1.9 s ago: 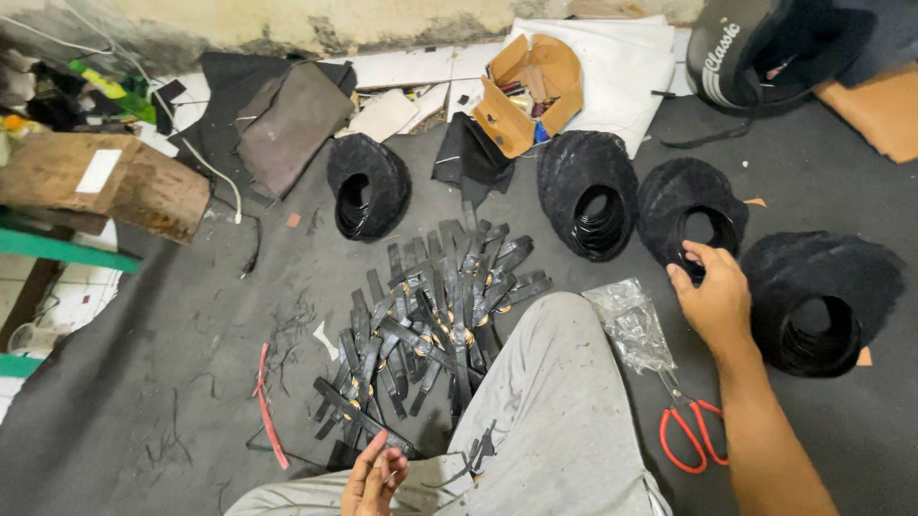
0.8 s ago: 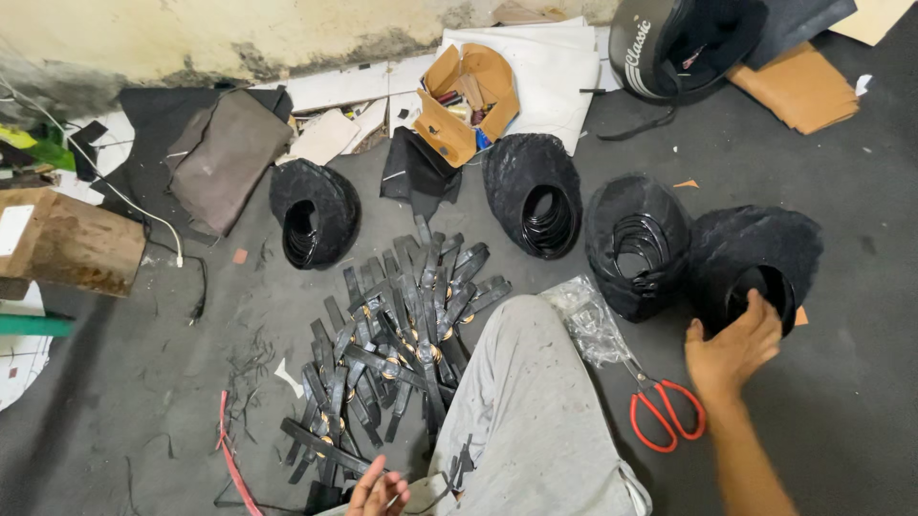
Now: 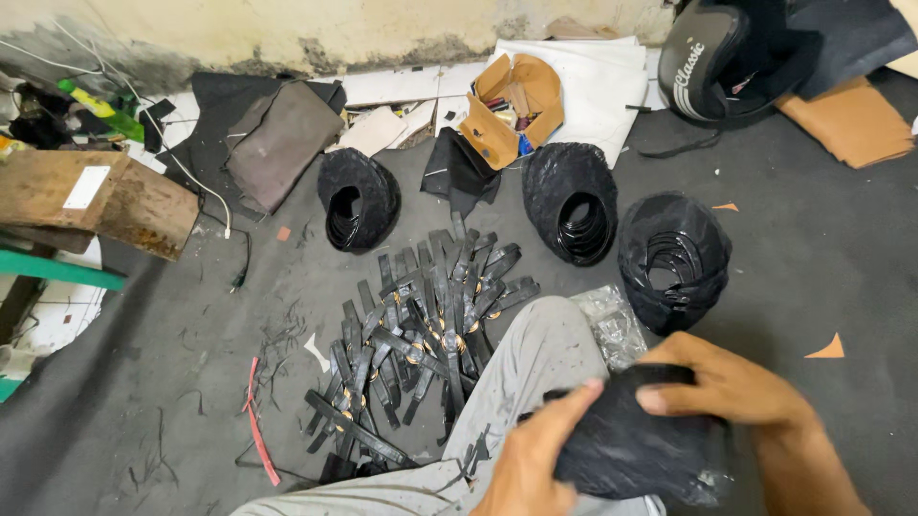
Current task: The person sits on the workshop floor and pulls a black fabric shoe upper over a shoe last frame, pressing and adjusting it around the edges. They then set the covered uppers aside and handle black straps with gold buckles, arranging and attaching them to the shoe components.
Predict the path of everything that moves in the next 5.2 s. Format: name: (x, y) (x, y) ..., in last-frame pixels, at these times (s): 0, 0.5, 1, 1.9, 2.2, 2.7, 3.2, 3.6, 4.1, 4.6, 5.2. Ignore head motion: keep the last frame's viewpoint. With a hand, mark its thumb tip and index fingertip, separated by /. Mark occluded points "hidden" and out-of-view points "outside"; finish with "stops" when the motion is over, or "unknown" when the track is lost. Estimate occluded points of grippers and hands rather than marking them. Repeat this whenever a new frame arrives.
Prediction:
stack of black shoe uppers: (645, 437) (547, 392) (580, 442) (781, 306) stops
stack of black shoe uppers: (359, 199) (359, 199) (359, 199) (359, 199) (359, 199) (359, 199) (360, 189) (366, 173) (555, 283) outside (896, 413)
left hand: (578, 477)/(592, 386) (488, 398)/(471, 364) (519, 431)/(553, 379) (432, 459)/(425, 427) (412, 451)/(404, 421) (433, 353)/(432, 327) (376, 237)/(355, 208) (385, 248)/(361, 228) (552, 391)/(539, 347) (436, 396)/(431, 366) (401, 434)/(390, 405)
right hand: (638, 392)/(630, 376) (581, 411)/(605, 325) (651, 498)/(640, 429) (631, 313)/(648, 280) (513, 337)/(515, 309) (560, 268)/(567, 244) (516, 298)/(516, 289) (514, 294)/(512, 285) (576, 348)/(583, 328) (916, 371)/outside (916, 436)/outside

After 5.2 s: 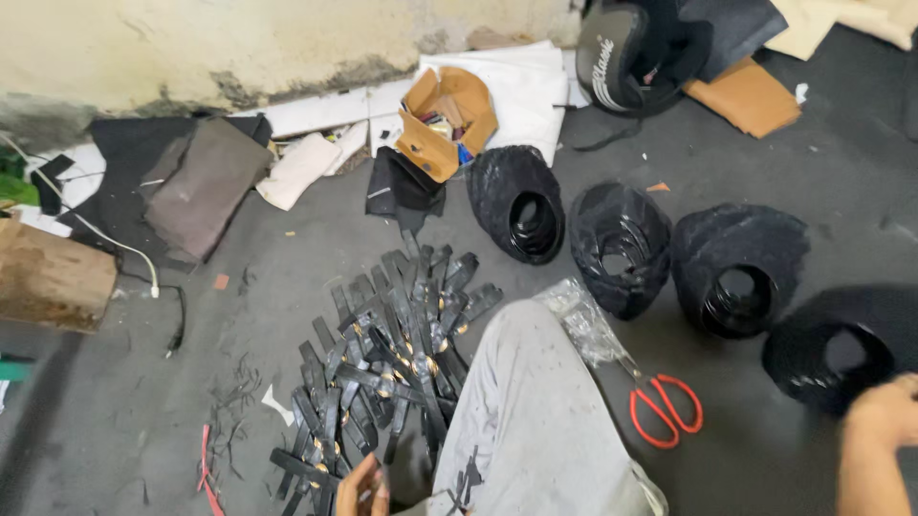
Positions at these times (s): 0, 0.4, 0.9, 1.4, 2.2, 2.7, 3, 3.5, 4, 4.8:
stack of black shoe uppers: (620, 248) (622, 235) (622, 223) (625, 250) stops
stack of black shoe uppers: (843, 348) (806, 370) (806, 370) (806, 370) hidden hidden hidden hidden hidden hidden
bunch of black straps with gold buckles: (310, 473) (310, 473) (310, 473) (310, 473) (310, 473) (326, 452) (324, 444) (300, 445) (343, 415) (368, 406)
left hand: (386, 470)/(370, 442) (359, 493)/(346, 464) outside/(295, 510) outside (265, 438)/(256, 429) (318, 415)/(289, 422) (311, 402)/(316, 397) (271, 416)/(285, 406) (319, 395)/(320, 400) (367, 391)/(357, 378)
right hand: (860, 367)/(895, 346) (599, 283)/(605, 266) (641, 241)/(632, 234) (511, 260)/(513, 197) (430, 325)/(424, 312) (433, 338)/(426, 333) (434, 337)/(426, 332) (433, 335)/(427, 330) (412, 392)/(393, 373) (415, 407)/(407, 407)

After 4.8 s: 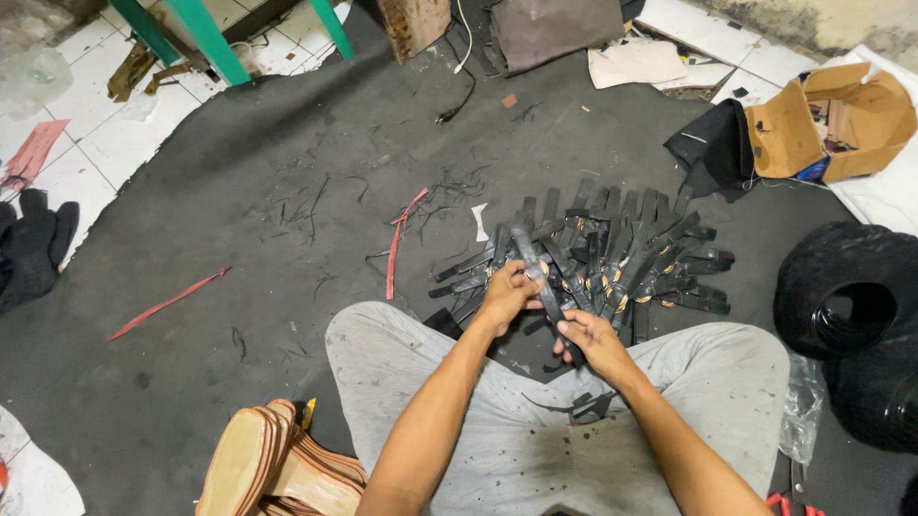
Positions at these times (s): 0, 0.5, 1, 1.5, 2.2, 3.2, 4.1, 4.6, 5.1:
bunch of black straps with gold buckles: (542, 287) (504, 257) (505, 257) (496, 253) (494, 258) (451, 265) (500, 300) (439, 359) (516, 360)
left hand: (542, 276)/(542, 262) (488, 252)/(487, 235) (511, 279)/(496, 260) (509, 270)/(494, 242) (507, 255)/(481, 238) (458, 251)/(449, 251) (497, 266)/(507, 278) (441, 334)/(458, 317) (521, 348)/(548, 340)
right hand: (561, 322)/(551, 316) (595, 301)/(587, 293) (591, 302)/(584, 295) (590, 304)/(582, 297) (586, 306)/(576, 300) (572, 306)/(573, 298) (540, 284)/(548, 269) (532, 240)/(538, 238) (519, 292)/(530, 273)

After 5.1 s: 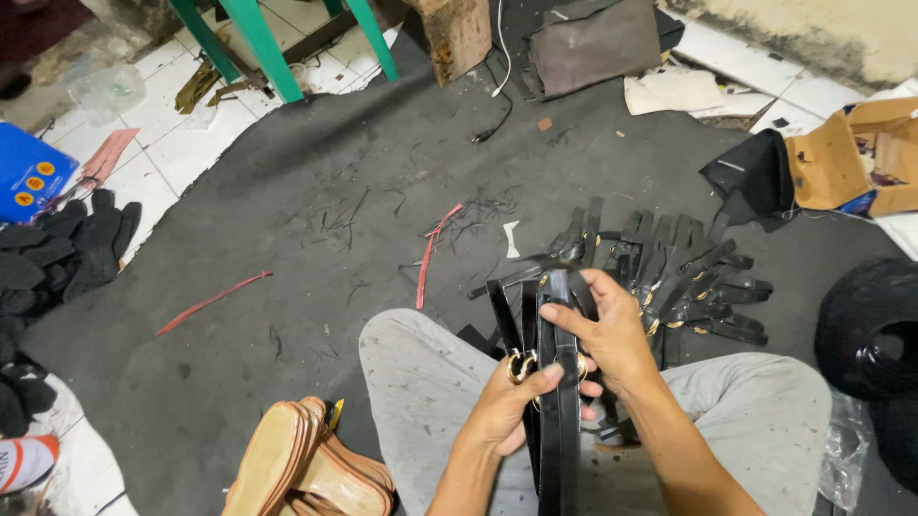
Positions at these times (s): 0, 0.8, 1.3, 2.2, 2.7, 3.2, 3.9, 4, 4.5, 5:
bunch of black straps with gold buckles: (545, 370) (529, 367) (543, 368) (548, 366) (524, 306) (516, 303) (520, 307) (502, 304) stops
left hand: (549, 361)/(576, 356) (519, 344)/(537, 320) (531, 349)/(541, 335) (526, 357)/(529, 332) (528, 300)/(543, 291) (527, 303)/(531, 294) (538, 306)/(534, 302) (513, 294)/(511, 292) (501, 289)/(500, 282) (507, 288)/(503, 277)
right hand: (549, 306)/(560, 289) (547, 392)/(556, 366) (543, 393)/(554, 363) (567, 382)/(565, 356) (625, 309)/(618, 294) (644, 316)/(677, 285) (587, 320)/(583, 305) (589, 308)/(587, 293) (530, 268)/(557, 251) (594, 253)/(596, 234)

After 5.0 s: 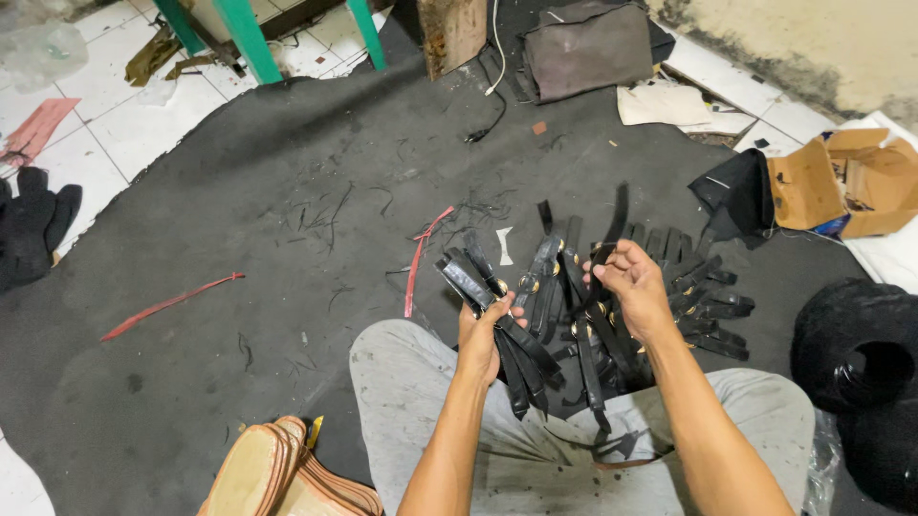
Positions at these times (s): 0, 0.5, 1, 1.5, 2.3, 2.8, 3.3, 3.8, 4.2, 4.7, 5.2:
bunch of black straps with gold buckles: (496, 312) (519, 317) (477, 317) (491, 308) (537, 322) (528, 324) (515, 333) (515, 309) (502, 302) (502, 299) (478, 301)
left hand: (506, 300)/(500, 287) (510, 296)/(525, 291) (486, 297)/(477, 288) (468, 289)/(486, 283) (522, 309)/(529, 290) (545, 328)/(546, 315) (518, 314)/(534, 309) (513, 308)/(522, 297) (501, 295)/(508, 289) (510, 301)/(515, 294) (485, 295)/(489, 290)
right hand: (596, 267)/(598, 248) (575, 301)/(569, 275) (548, 290)/(549, 284) (515, 285)/(534, 264) (579, 322)/(575, 301) (585, 306)/(580, 302) (675, 253)/(671, 248) (532, 314)/(536, 292) (552, 281)/(570, 255) (587, 275)/(578, 249) (545, 321)/(531, 309)

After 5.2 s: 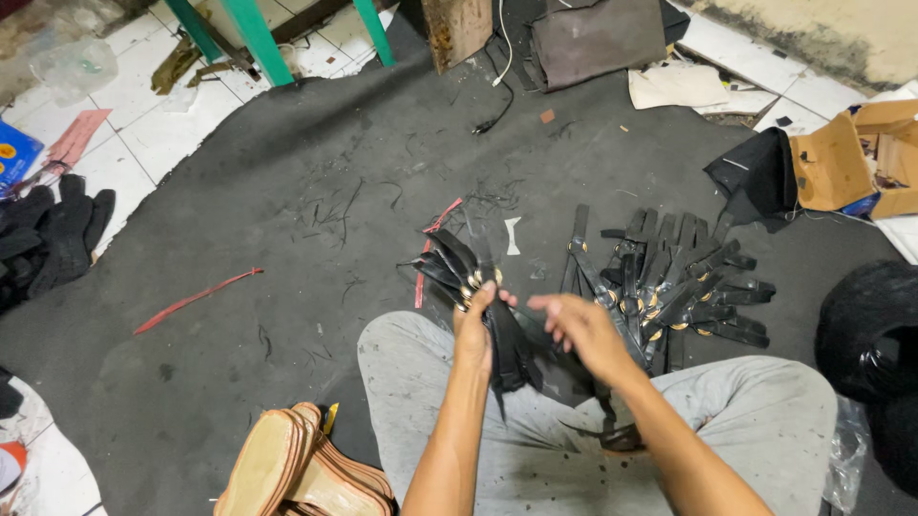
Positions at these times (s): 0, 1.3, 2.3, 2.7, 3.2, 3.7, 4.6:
bunch of black straps with gold buckles: (485, 291) (507, 286) (506, 285) (509, 290) (500, 294) (500, 296) (536, 288)
left hand: (491, 284)/(495, 279) (500, 286)/(516, 276) (508, 283)/(516, 272) (486, 280)/(513, 275) (504, 292)/(520, 278) (506, 299)/(520, 287) (538, 297)/(505, 259)
right hand: (551, 309)/(537, 297) (584, 339)/(600, 302) (556, 268)/(564, 263) (560, 284)/(556, 257) (640, 317)/(653, 304) (648, 308)/(656, 302) (555, 283)/(560, 277)

